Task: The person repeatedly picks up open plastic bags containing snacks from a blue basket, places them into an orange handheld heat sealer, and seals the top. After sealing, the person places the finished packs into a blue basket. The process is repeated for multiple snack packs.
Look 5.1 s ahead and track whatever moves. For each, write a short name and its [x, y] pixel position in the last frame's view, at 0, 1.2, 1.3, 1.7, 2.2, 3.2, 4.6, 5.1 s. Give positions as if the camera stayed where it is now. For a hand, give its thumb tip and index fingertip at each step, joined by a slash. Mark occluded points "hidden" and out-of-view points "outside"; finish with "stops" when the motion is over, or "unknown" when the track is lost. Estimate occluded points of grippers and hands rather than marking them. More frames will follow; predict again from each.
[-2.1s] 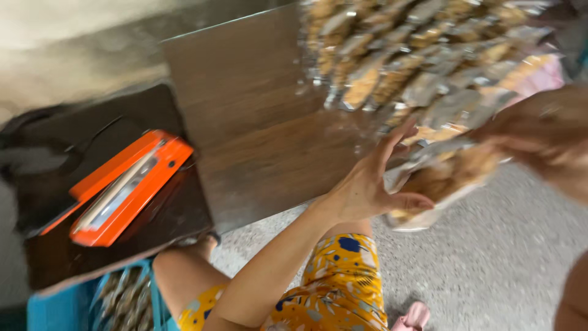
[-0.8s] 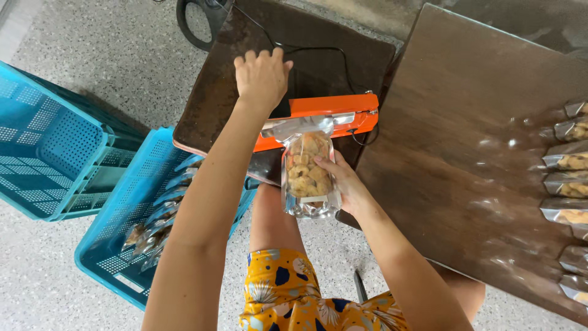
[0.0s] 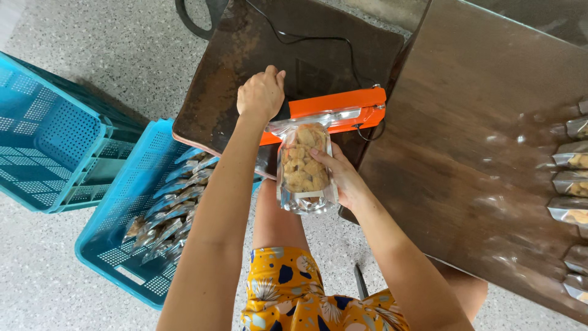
clear snack pouch: [306, 165] [307, 165] [307, 165] [307, 164] [307, 169] [87, 206] [116, 208] hidden
orange heat sealer: [320, 114] [320, 115] [319, 115] [320, 115] [321, 111] [282, 107] stops
left hand: [282, 72]/[273, 79] [290, 78]/[287, 80] [290, 78]/[288, 81] [291, 77]/[288, 81] [298, 61]/[291, 62] [59, 216]/[57, 210] [127, 204]/[115, 196] [339, 217]/[343, 209]
right hand: [315, 150]/[314, 140] [316, 150]/[315, 142] [316, 151]/[316, 142] [315, 150]/[315, 142] [312, 161]/[317, 145] [226, 188]/[213, 161] [228, 192]/[219, 155] [383, 207]/[382, 188]

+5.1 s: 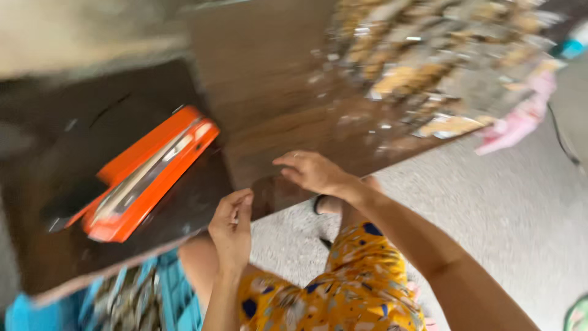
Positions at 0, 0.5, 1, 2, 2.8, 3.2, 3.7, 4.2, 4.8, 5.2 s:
clear snack pouch: hidden [583, 88] [561, 100] [423, 165] [218, 201] [208, 198] stops
orange heat sealer: [147, 175] [147, 175] [147, 175] [147, 175] [192, 152] [195, 150] [198, 148] stops
left hand: [250, 199]/[249, 192] [565, 130]/[578, 111] [542, 128]/[555, 113] [381, 111]/[377, 111] [120, 119]/[110, 125] [124, 129]/[121, 143] [129, 133]/[130, 146] [137, 134]/[142, 145] [140, 132]/[146, 140] [141, 133]/[146, 140]
right hand: [284, 172]/[274, 161] outside outside [479, 136]/[474, 81] [220, 188]/[213, 181] [209, 181]/[201, 177] [204, 179]/[198, 176] stops

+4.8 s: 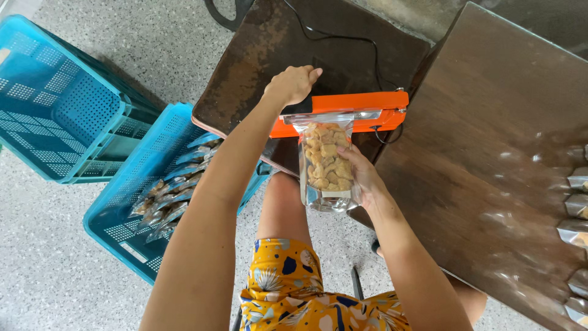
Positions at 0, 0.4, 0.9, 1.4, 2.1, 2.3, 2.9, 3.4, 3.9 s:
clear snack pouch: [328, 161] [328, 163] [329, 163] [307, 197] [122, 176] [123, 155] [139, 168] [137, 169] hidden
orange heat sealer: [338, 112] [339, 113] [339, 113] [316, 105] stops
left hand: [319, 69]/[313, 76] [319, 71]/[313, 76] [319, 68]/[312, 74] [312, 87]/[317, 85] [91, 170]/[88, 166] [99, 160]/[97, 157] [141, 165]/[142, 165] [135, 172]/[126, 159] [252, 165]/[259, 156]
right hand: [340, 147]/[330, 140] [339, 149]/[329, 142] [339, 149]/[332, 142] [316, 203]/[318, 171] [232, 182]/[229, 148] [251, 178]/[248, 146] [241, 178]/[242, 140] [237, 177]/[236, 140] [346, 175]/[349, 160]

